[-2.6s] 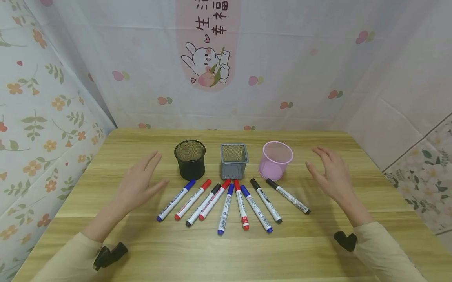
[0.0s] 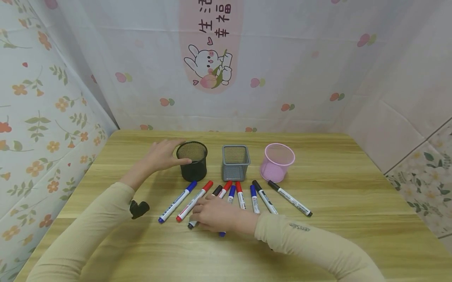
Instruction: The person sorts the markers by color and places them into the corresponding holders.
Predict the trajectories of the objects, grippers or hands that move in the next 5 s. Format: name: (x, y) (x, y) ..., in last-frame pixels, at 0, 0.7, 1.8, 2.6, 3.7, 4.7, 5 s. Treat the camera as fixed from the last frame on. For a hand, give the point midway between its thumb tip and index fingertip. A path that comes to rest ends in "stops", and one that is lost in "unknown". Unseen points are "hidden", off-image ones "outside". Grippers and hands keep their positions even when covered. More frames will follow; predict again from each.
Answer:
black-capped marker: (206, 206) (203, 206) (207, 191) (209, 167) (207, 141) (196, 131) (194, 131)
right hand: (197, 225) (192, 223) (202, 185) (208, 156) (206, 125) (194, 114) (192, 114)

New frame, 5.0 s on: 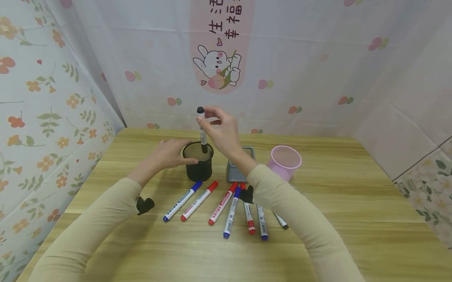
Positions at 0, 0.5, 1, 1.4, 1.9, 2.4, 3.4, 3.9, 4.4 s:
black-capped marker: (203, 131) (199, 135) (198, 143) (198, 151) (199, 155) (199, 157) (198, 152) stops
right hand: (201, 114) (197, 119) (197, 129) (197, 139) (199, 145) (199, 147) (226, 145) (238, 167) (247, 190)

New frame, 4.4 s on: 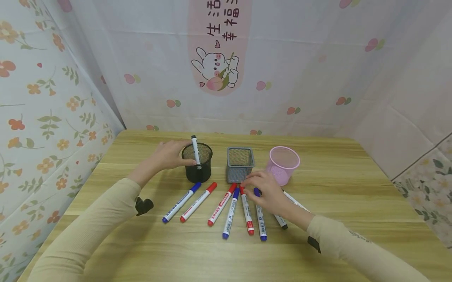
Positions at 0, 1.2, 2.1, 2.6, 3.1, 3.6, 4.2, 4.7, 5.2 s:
black-capped marker: (272, 207) (271, 205) (270, 204) (271, 204) (272, 206) (271, 202) (269, 197) (266, 197) (249, 193)
right hand: (245, 190) (265, 227) (279, 224) (280, 223) (279, 223) (276, 215) (275, 201) (271, 195) (253, 189)

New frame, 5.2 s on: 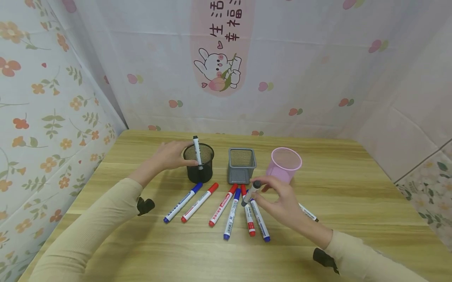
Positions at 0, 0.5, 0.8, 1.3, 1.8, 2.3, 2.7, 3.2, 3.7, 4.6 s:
black-capped marker: (251, 193) (234, 187) (224, 180) (216, 164) (209, 142) (202, 134) (201, 131) (200, 137) (201, 146) (203, 155)
right hand: (255, 190) (238, 180) (228, 172) (218, 155) (209, 134) (202, 121) (201, 117) (199, 123) (199, 134) (205, 140)

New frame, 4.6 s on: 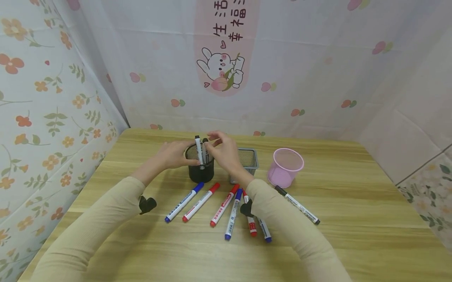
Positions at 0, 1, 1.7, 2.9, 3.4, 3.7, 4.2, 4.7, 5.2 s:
black-capped marker: (297, 205) (297, 205) (297, 205) (298, 205) (295, 208) (295, 210) (296, 207) (296, 203) (284, 201)
right hand: (208, 140) (245, 167) (277, 195) (317, 216) (308, 222) (306, 225) (301, 214) (299, 205) (288, 197)

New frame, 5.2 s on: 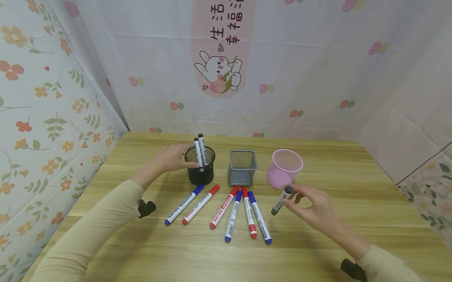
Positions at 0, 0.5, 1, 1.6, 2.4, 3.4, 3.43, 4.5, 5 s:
black-capped marker: (282, 201) (263, 181) (247, 167) (236, 149) (217, 134) (203, 137) (203, 137) (201, 158) (199, 158)
right hand: (286, 197) (267, 180) (250, 162) (238, 140) (218, 122) (202, 125) (202, 125) (201, 147) (214, 150)

